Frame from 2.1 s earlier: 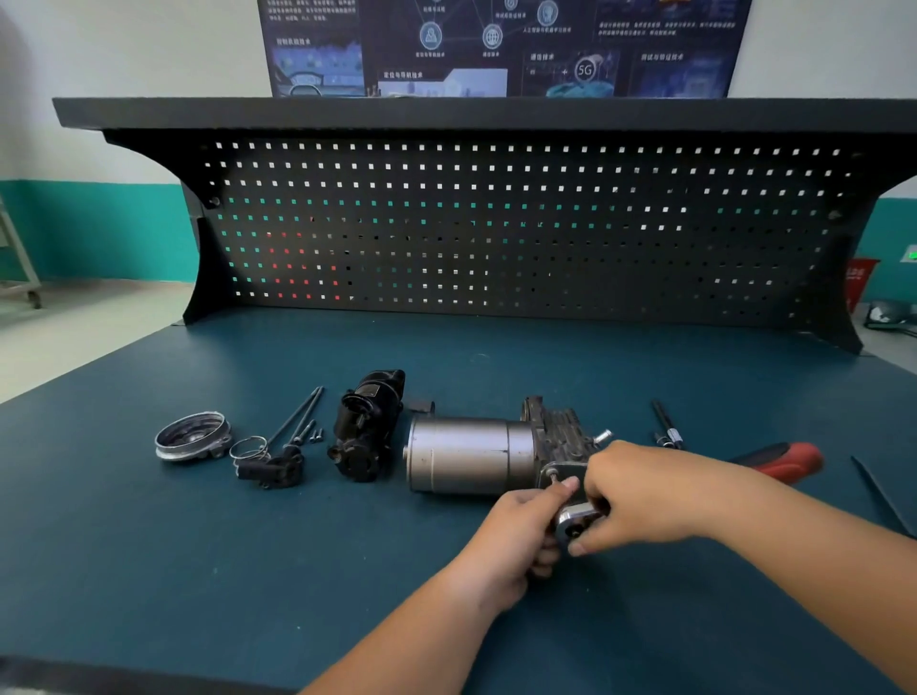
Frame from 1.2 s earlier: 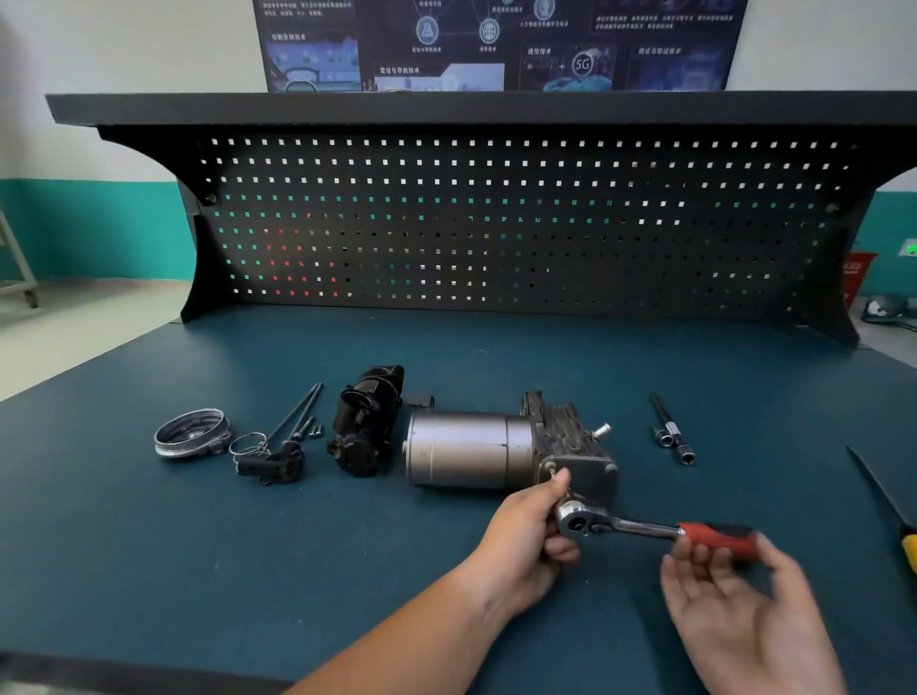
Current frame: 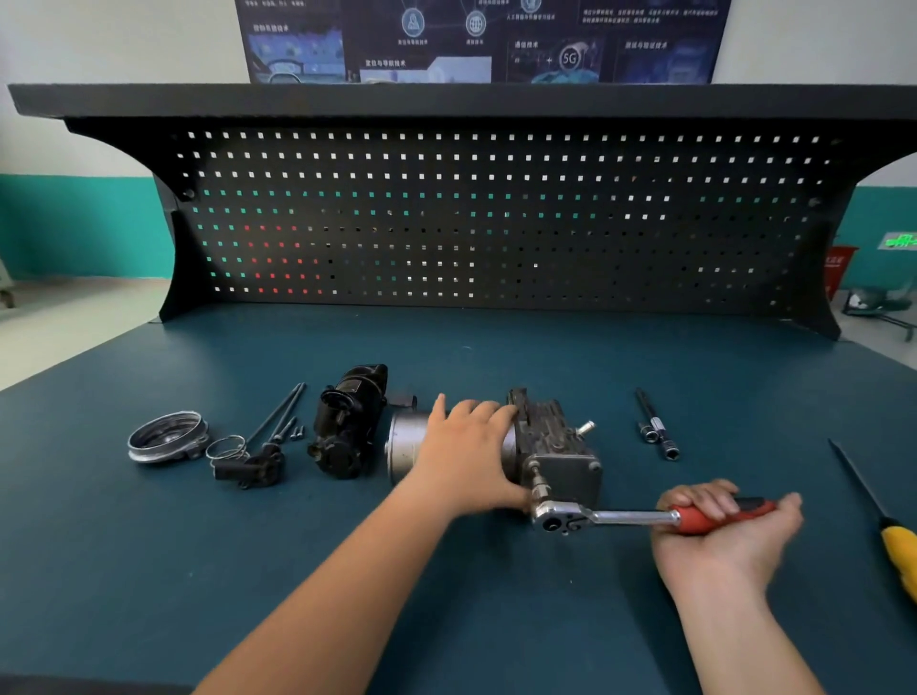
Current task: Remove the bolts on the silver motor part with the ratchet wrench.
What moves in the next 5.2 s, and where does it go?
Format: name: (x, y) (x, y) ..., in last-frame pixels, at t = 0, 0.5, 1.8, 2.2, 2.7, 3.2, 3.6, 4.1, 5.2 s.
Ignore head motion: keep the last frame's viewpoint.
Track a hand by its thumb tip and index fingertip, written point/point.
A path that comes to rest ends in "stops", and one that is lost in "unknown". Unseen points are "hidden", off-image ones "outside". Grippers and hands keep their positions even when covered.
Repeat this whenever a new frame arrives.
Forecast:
red-handled ratchet wrench: (671, 517) (568, 418) (665, 517) (555, 413) (577, 419) (638, 431) (543, 417) (569, 402) (561, 382)
silver motor with gray housing: (513, 447) (513, 447) (513, 447) (513, 447) (513, 447) (513, 447) (474, 448) (477, 429) (477, 407)
left hand: (536, 493)/(512, 399) (545, 478)/(514, 410) (547, 473)/(518, 515) (547, 482)/(526, 510) (545, 477)/(527, 512) (544, 473)/(528, 516) (551, 483)/(541, 498) (552, 473)/(556, 492) (534, 432)/(531, 450)
right hand: (793, 487)/(735, 493) (568, 265)/(550, 353) (772, 477)/(733, 491) (520, 289)/(520, 322) (563, 304)/(553, 339) (700, 320)/(666, 351) (475, 326)/(488, 345) (542, 305)/(540, 337) (554, 296)/(558, 308)

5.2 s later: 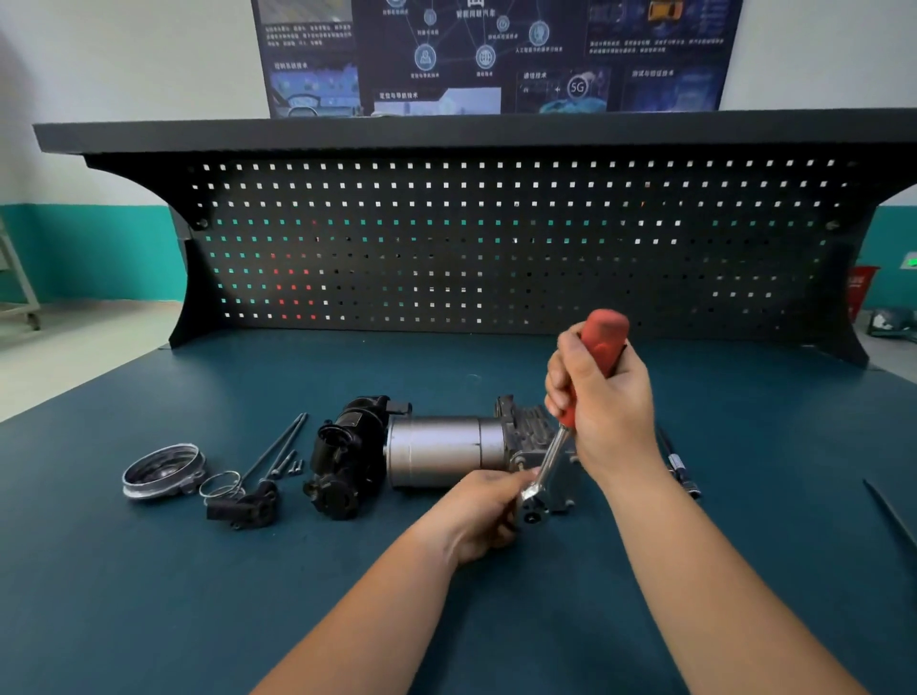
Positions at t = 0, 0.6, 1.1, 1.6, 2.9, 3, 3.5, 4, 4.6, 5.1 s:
red-handled ratchet wrench: (567, 421) (636, 441) (590, 422) (517, 414) (568, 406) (608, 422) (609, 420) (458, 401) (639, 466) (524, 406)
left hand: (541, 472)/(537, 492) (539, 466)/(518, 493) (540, 470)/(518, 501) (534, 497)/(523, 501) (535, 474)/(511, 495) (535, 470)/(513, 497) (535, 473)/(513, 501) (514, 486)/(510, 491) (537, 470)/(526, 488) (526, 491)/(511, 501)
right hand: (557, 333)/(562, 346) (673, 369)/(671, 386) (608, 352)/(606, 348) (479, 406)/(481, 391) (566, 343)/(542, 355) (638, 354)/(614, 369) (636, 363)/(617, 367) (413, 392)/(427, 392) (704, 425)/(663, 432) (491, 394)/(486, 390)

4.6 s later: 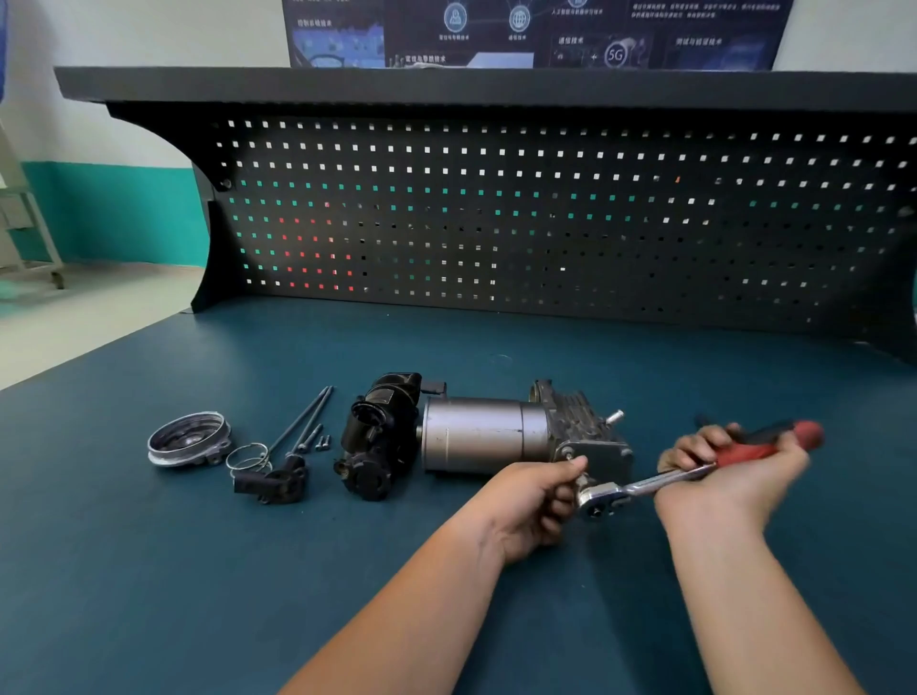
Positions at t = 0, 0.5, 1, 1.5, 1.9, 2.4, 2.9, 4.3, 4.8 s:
red-handled ratchet wrench: (706, 467) (585, 395) (693, 428) (600, 405) (654, 397) (682, 405) (638, 392) (676, 408) (595, 398)
left hand: (586, 462)/(575, 482) (571, 484)/(560, 496) (577, 465)/(568, 494) (572, 475)/(562, 484) (582, 467)/(562, 487) (592, 468)/(579, 500) (584, 465)/(562, 487) (594, 468)/(572, 501) (589, 471)/(575, 488)
right hand: (784, 426)/(737, 432) (562, 381)/(550, 375) (730, 388)/(684, 402) (599, 380)/(567, 360) (684, 354)/(635, 352) (724, 367)/(673, 369) (653, 353)/(623, 344) (698, 320)/(715, 306) (555, 334)/(555, 313)

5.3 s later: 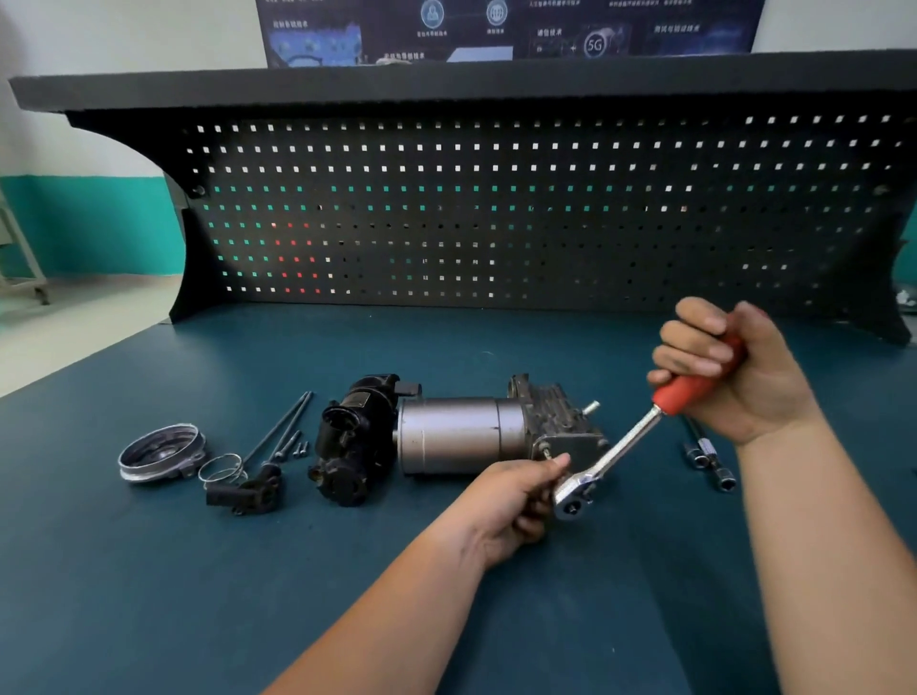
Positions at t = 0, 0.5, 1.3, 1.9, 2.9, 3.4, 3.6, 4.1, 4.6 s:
red-handled ratchet wrench: (661, 407) (546, 416) (639, 389) (576, 400) (455, 372) (607, 398) (654, 396) (541, 397) (544, 395)
left hand: (567, 461)/(556, 481) (575, 473)/(554, 485) (568, 459)/(551, 482) (563, 476)/(549, 482) (544, 486)/(550, 479) (570, 463)/(547, 482) (571, 459)/(549, 482) (564, 481)/(547, 484) (559, 480)/(543, 491)
right hand: (695, 301)/(688, 327) (470, 328)/(511, 357) (694, 230)/(669, 294) (519, 305)/(555, 320) (388, 380)/(407, 369) (585, 342)/(597, 330) (675, 315)/(689, 321) (462, 299)/(495, 312) (462, 308)/(496, 316)

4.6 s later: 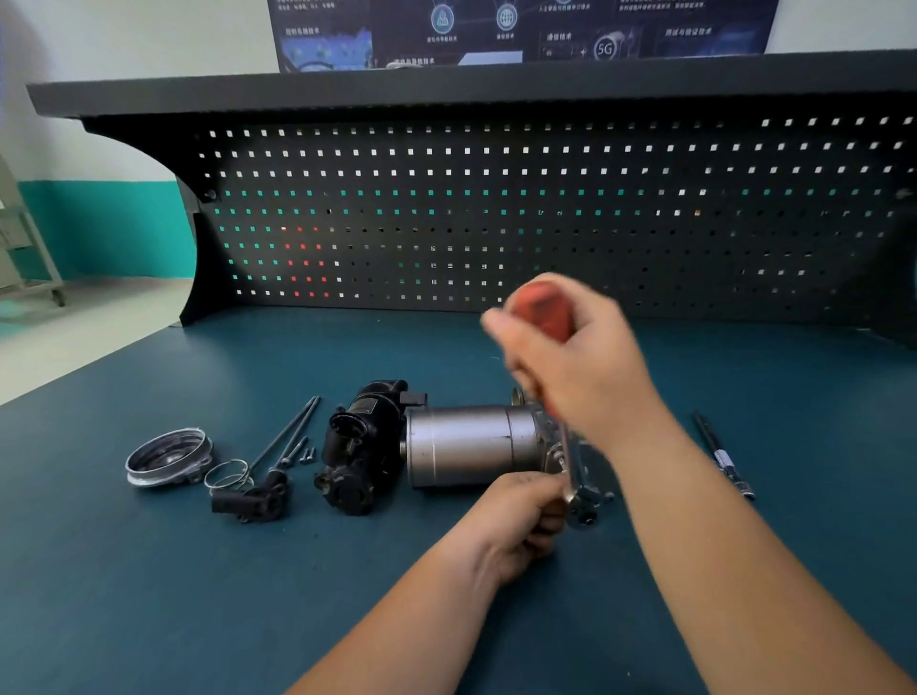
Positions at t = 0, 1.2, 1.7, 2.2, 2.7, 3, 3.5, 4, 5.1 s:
red-handled ratchet wrench: (556, 404) (601, 396) (620, 393) (571, 411) (703, 466) (685, 430) (476, 385) (694, 470) (703, 461)
left hand: (570, 491)/(553, 503) (583, 478)/(567, 504) (585, 469)/(576, 503) (576, 491)/(559, 493) (582, 472)/(560, 491) (578, 471)/(561, 506) (550, 506)/(563, 507) (585, 473)/(583, 492) (586, 476)/(568, 507)
right hand: (472, 315)/(507, 324) (558, 271)/(580, 304) (592, 265)/(616, 302) (502, 313)/(532, 339) (788, 388)/(770, 410) (738, 339)/(737, 334) (420, 397)/(434, 382) (726, 413)/(736, 437) (737, 393)/(752, 414)

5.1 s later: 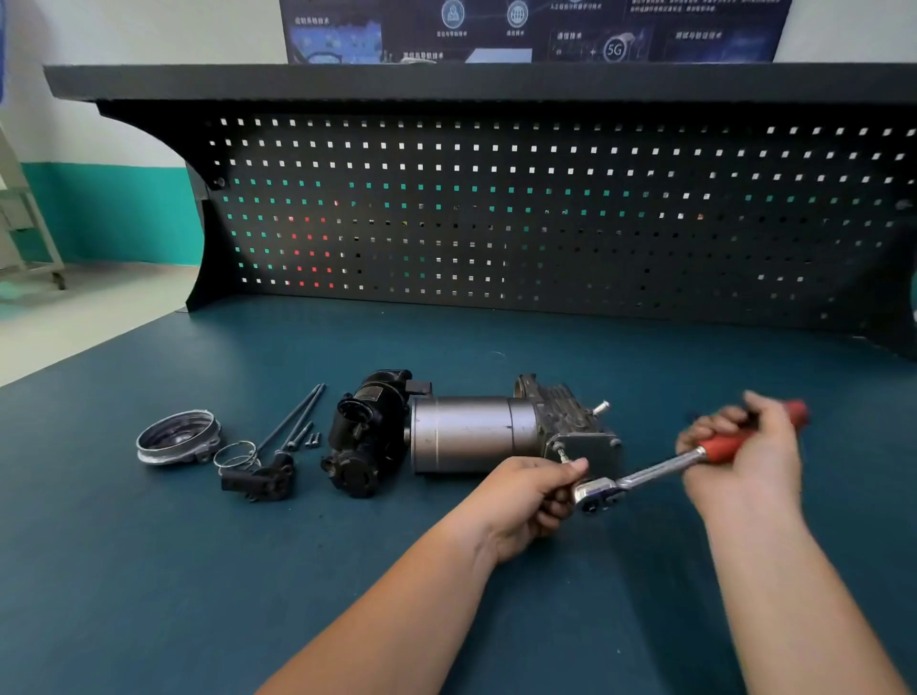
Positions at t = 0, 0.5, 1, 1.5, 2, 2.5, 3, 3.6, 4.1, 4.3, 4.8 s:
red-handled ratchet wrench: (698, 454) (696, 436) (682, 431) (701, 462) (559, 354) (687, 467) (620, 354) (699, 444) (691, 457) (692, 456) (686, 449)
left hand: (584, 466)/(566, 494) (583, 469)/(562, 488) (588, 471)/(561, 503) (584, 465)/(572, 489) (577, 471)/(570, 496) (586, 464)/(573, 496) (586, 461)/(577, 496) (519, 418)/(496, 388) (570, 457)/(540, 503) (577, 465)/(542, 495) (569, 462)/(545, 487)
right hand: (732, 390)/(746, 410) (741, 359)/(760, 373) (722, 345)/(745, 356) (733, 417)/(746, 429) (514, 338)/(533, 327) (713, 423)/(724, 440) (579, 310)/(597, 300) (742, 385)/(755, 395) (739, 401)/(755, 408) (743, 401)/(765, 409) (755, 376)/(772, 388)

